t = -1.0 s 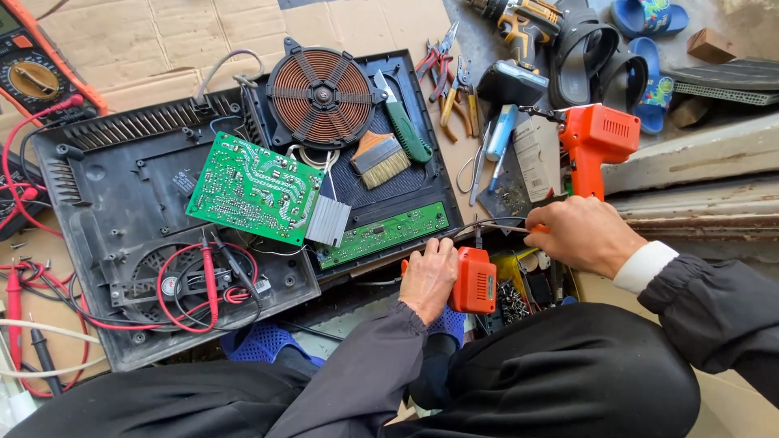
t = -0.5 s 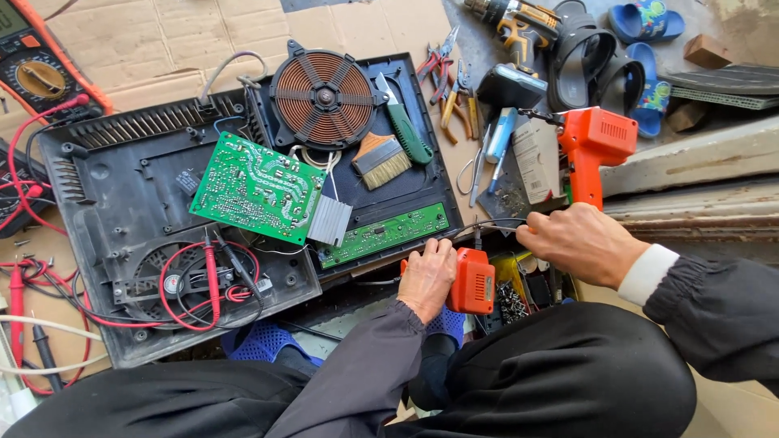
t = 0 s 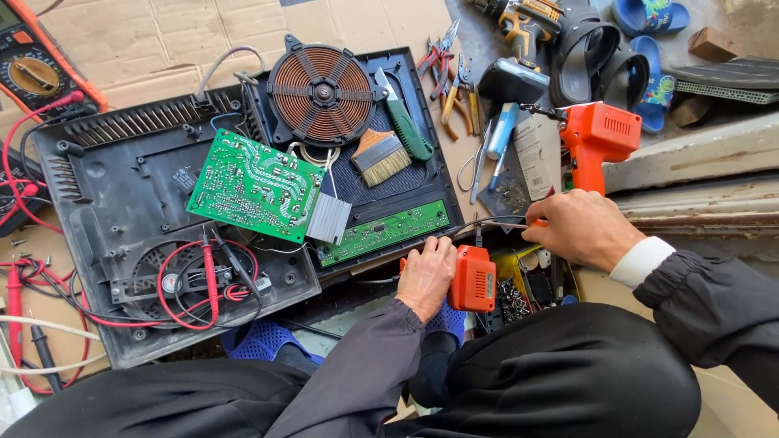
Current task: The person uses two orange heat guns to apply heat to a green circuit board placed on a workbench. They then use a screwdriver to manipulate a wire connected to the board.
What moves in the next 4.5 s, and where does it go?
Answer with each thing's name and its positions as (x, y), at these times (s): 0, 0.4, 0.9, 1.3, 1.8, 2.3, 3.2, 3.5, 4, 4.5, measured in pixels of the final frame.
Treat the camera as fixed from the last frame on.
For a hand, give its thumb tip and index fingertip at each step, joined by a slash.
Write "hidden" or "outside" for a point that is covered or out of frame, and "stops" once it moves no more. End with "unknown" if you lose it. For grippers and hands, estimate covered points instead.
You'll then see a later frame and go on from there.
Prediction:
orange soldering gun: (465, 279) (464, 279) (463, 280) (465, 280) (465, 279) (466, 280) (463, 281) (473, 290) (490, 354) (434, 375)
long screwdriver with orange and blue handle: (533, 225) (525, 227) (530, 227) (534, 229) (518, 221) (523, 220) (528, 223) (557, 230) (685, 379) (527, 354)
left hand: (442, 261)/(445, 254) (443, 259)/(445, 254) (444, 260)/(445, 256) (445, 263)/(445, 259) (444, 261)/(444, 261) (440, 266)/(446, 259) (439, 268)/(446, 260) (434, 283)/(457, 267) (460, 330)/(467, 314) (431, 346)/(410, 329)
right hand: (526, 232)/(529, 224) (546, 242)/(535, 229) (528, 240)/(531, 221) (533, 236)/(539, 231) (521, 227)/(532, 225) (538, 228)/(539, 214) (539, 230)/(551, 217) (558, 239)/(565, 227) (713, 331)/(731, 303) (487, 386)/(478, 348)

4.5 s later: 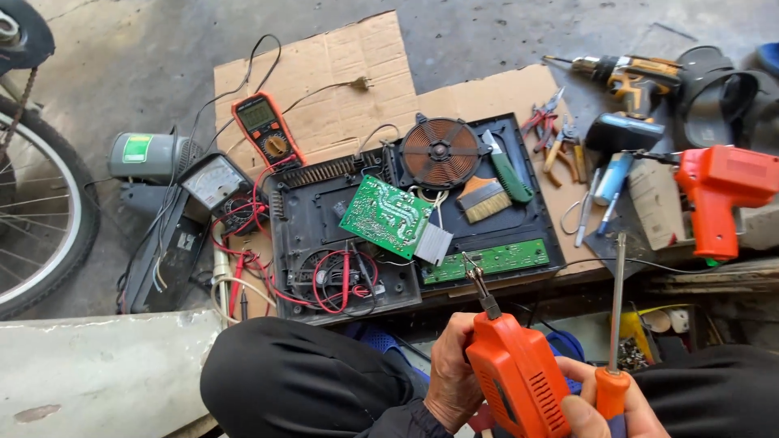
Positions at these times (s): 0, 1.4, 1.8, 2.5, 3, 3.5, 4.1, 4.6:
orange soldering gun: (511, 371) (481, 344) (504, 350) (511, 315) (488, 292) (487, 298) stops
long screwdriver with orange and blue handle: (612, 371) (540, 345) (593, 323) (610, 359) (581, 373) (556, 351) (556, 354) (574, 363)
left hand: (510, 345)/(490, 323) (471, 339)/(460, 325) (508, 372)/(491, 326) (533, 320)/(508, 306) (512, 308)/(473, 282) (510, 315)/(472, 287) (506, 318)/(470, 290) (504, 320)/(473, 286)
right hand: (563, 390)/(561, 361) (493, 373)/(523, 340) (547, 355)/(542, 324) (614, 364)/(592, 398) (585, 389)/(575, 372) (562, 365)/(552, 350) (563, 369)/(555, 350) (589, 352)/(550, 384)

